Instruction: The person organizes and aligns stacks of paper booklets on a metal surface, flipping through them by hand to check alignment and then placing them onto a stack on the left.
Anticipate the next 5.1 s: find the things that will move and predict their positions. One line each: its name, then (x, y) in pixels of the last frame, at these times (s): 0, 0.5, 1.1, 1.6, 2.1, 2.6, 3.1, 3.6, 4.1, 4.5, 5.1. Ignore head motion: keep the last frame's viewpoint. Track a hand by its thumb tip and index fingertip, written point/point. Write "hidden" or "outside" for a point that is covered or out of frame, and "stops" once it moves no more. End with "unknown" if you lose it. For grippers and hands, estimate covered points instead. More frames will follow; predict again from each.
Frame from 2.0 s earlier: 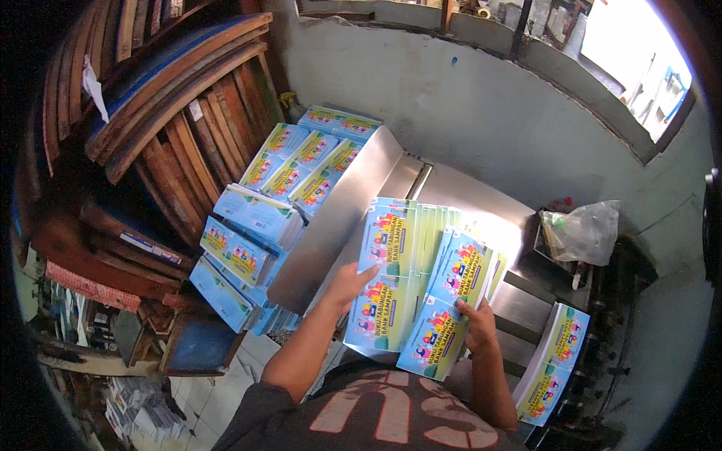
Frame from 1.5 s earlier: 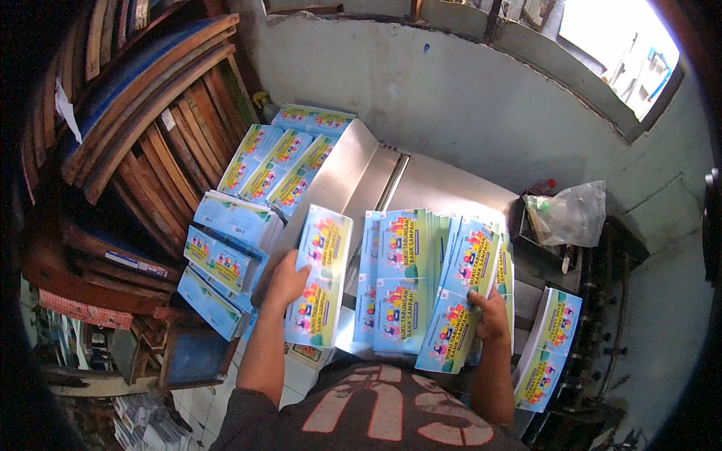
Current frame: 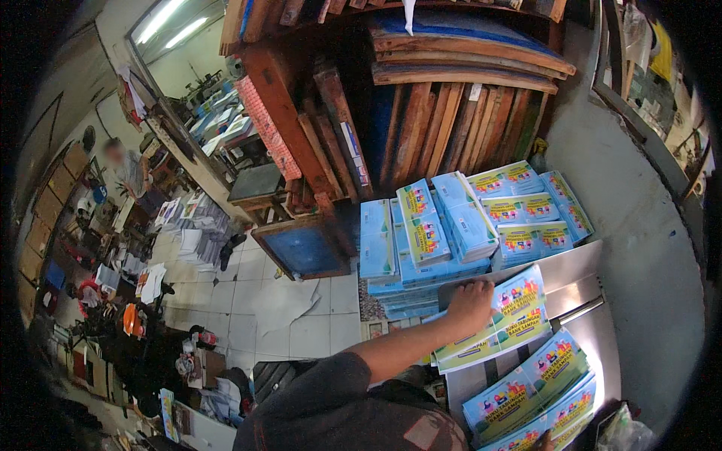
fanned stack of blue booklets: (547, 412) (530, 425) (533, 425) (534, 425) (532, 424) (534, 424) (535, 425) (534, 424) (535, 425) (538, 429) (538, 431)
small pile of blue booklets: (496, 319) (503, 331) (577, 352) (577, 352) (577, 352) (548, 351) (583, 360) stops
left hand: (496, 307)/(489, 290) (494, 320)/(506, 310) (506, 328)/(499, 326) (519, 368)/(508, 362) (518, 379)/(503, 374) (479, 330)/(488, 310) (512, 376)/(505, 370) (520, 395)/(517, 380) (518, 369)/(514, 354) (518, 348)/(507, 346) (530, 391)/(517, 386)
right hand: (548, 419)/(551, 412) (540, 434)/(550, 424) (541, 434)/(551, 422) (545, 434)/(555, 421) (541, 435)/(550, 423) (543, 434)/(553, 421) (543, 435)/(553, 422) (544, 436)/(552, 423) (546, 438)/(554, 424) stops

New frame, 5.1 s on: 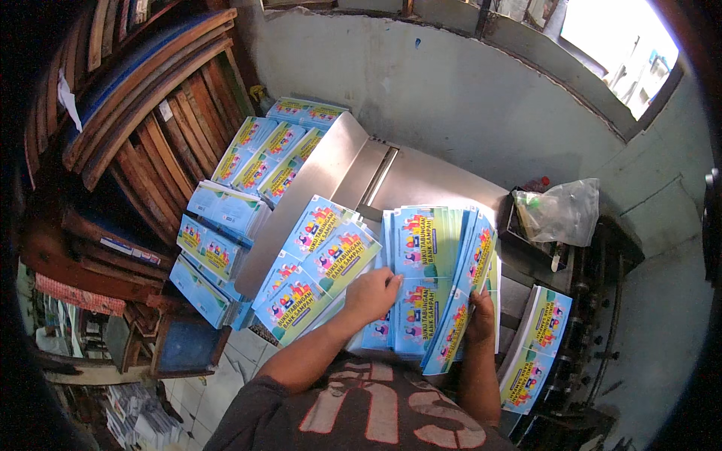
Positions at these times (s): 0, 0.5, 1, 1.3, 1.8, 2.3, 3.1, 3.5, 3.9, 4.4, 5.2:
fanned stack of blue booklets: (455, 291) (458, 290) (452, 292) (457, 292) (455, 290) (455, 288) (459, 291) (452, 290) (454, 290) (438, 284) (438, 284)
left hand: (401, 278)/(389, 284) (373, 273)/(367, 278) (410, 284)/(390, 290) (347, 263)/(342, 273) (412, 282)/(395, 289) (413, 283)/(399, 287) (365, 257)/(363, 248) (293, 252)/(295, 259) (265, 237)/(261, 234) (302, 267)/(286, 250) (324, 273)/(300, 242)
right hand: (475, 293)/(468, 271) (477, 294)/(471, 271) (474, 292)/(466, 271) (478, 293)/(469, 270) (476, 292)/(468, 270) (477, 292)/(469, 270) (477, 292)/(469, 270) (476, 296)/(469, 272) (478, 294)/(470, 270) (339, 301)/(361, 278) (336, 285)/(361, 270)

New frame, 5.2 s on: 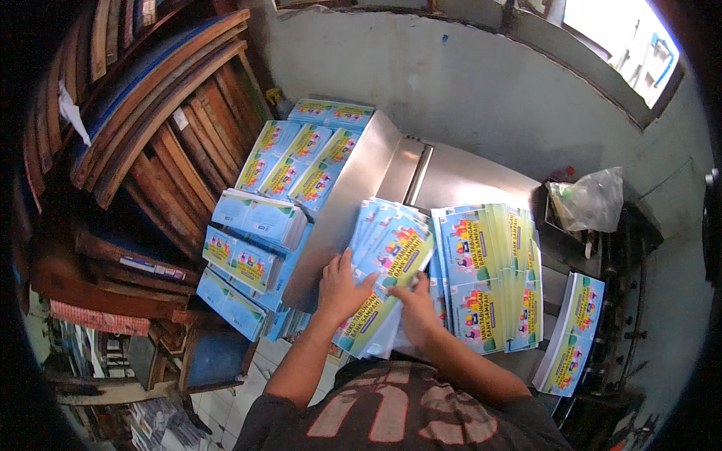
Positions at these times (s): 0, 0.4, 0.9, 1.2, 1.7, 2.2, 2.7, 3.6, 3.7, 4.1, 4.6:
fanned stack of blue booklets: (487, 278) (485, 277) (490, 274) (486, 275) (460, 265) (403, 258) (355, 251) (417, 263) (442, 268) (482, 281) (519, 293)
left hand: (372, 278)/(344, 248) (377, 275)/(357, 248) (465, 277)/(449, 265) (474, 269)/(471, 261) (440, 267)/(436, 248) (349, 268)/(366, 249) (305, 265)/(321, 246) (372, 250)/(384, 238) (405, 247)/(417, 245) (403, 189)/(396, 148) (526, 306)/(506, 300)
right hand: (390, 289)/(409, 271) (430, 302)/(456, 265) (454, 295)/(476, 263) (510, 277)/(527, 264) (516, 276)/(533, 266) (485, 280)/(507, 266) (432, 295)/(465, 258) (495, 275)/(475, 249) (505, 288)/(462, 271) (504, 314)/(492, 287) (531, 313)/(518, 291)

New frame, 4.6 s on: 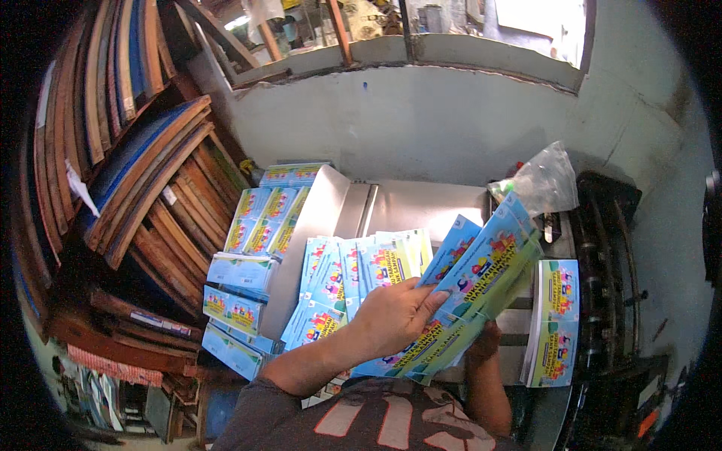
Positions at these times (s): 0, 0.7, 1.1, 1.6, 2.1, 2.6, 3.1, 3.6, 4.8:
fanned stack of blue booklets: (465, 293) (507, 305) (521, 317) (532, 326) (496, 306) (521, 307) (572, 344) (570, 341) (488, 312)
left hand: (443, 298)/(434, 298) (399, 275)/(393, 295) (393, 281)/(381, 296) (396, 282)/(388, 246) (458, 307)/(451, 312) (392, 290)/(383, 303) (413, 282)/(411, 277) (461, 319)/(452, 291) (449, 305)/(449, 307)
right hand: (494, 311)/(477, 294) (524, 330)/(514, 311) (537, 338)/(531, 319) (538, 337)/(533, 317) (512, 340)/(506, 313) (527, 344)/(535, 323) (546, 355)/(554, 334) (560, 353)/(566, 330) (508, 338)/(495, 315)

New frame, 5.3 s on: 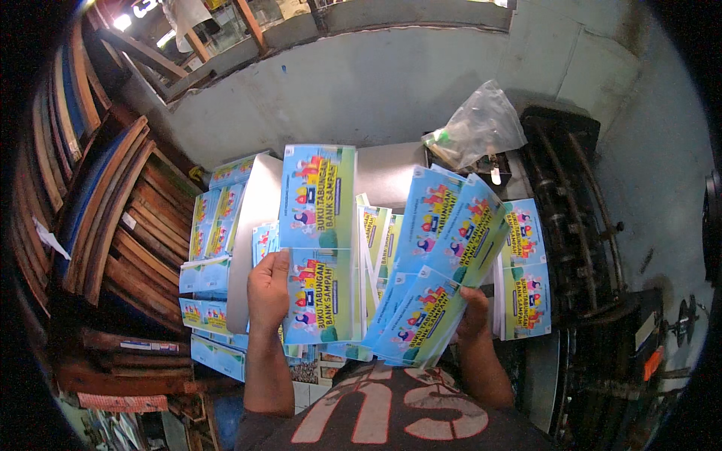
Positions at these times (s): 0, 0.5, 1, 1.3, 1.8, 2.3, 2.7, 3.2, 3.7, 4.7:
fanned stack of blue booklets: (438, 268) (402, 264) (438, 265) (402, 274) (352, 268) (352, 268) (386, 272) (387, 269) (364, 263) (373, 272)
left hand: (289, 254)/(303, 260) (367, 283)/(372, 277) (310, 276)/(321, 269) (226, 280)/(235, 269) (244, 294)/(254, 282) (260, 289)/(267, 279) (262, 286)/(274, 284) (354, 283)/(351, 278) (322, 274)/(315, 263) (341, 259)/(322, 258)
right hand: (464, 291)/(442, 266) (437, 283)/(424, 269) (466, 262)/(453, 257) (424, 260)/(419, 245) (327, 290)/(332, 271) (369, 283)/(363, 272) (399, 275)/(407, 266) (422, 278)/(412, 272) (420, 276)/(409, 271) (410, 280)/(427, 247)

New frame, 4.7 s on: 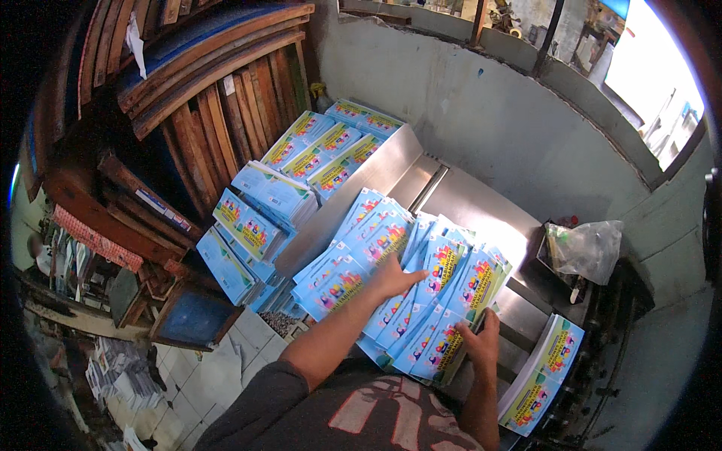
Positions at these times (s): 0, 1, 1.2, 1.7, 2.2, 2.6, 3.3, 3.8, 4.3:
fanned stack of blue booklets: (438, 300) (448, 305) (441, 304) (448, 305) (445, 304) (445, 301) (453, 304) (448, 303) (424, 330)
small pile of blue booklets: (350, 257) (350, 257) (370, 252) (374, 266) (392, 268) (399, 260) hidden hidden hidden
left hand: (428, 274)/(404, 257) (455, 286)/(434, 273) (396, 246)/(373, 220) (397, 264)/(355, 232) (396, 260)/(379, 253) (381, 257)/(378, 240) (440, 284)/(416, 280) (450, 292)/(445, 291) (413, 320)/(434, 292)
right hand: (461, 328)/(489, 311) (465, 331)/(486, 310) (465, 330)/(484, 308) (458, 328)/(481, 308) (454, 326)/(480, 306) (449, 325)/(479, 306) (464, 327)/(491, 304) (455, 329)/(487, 304) (491, 393)/(495, 386)

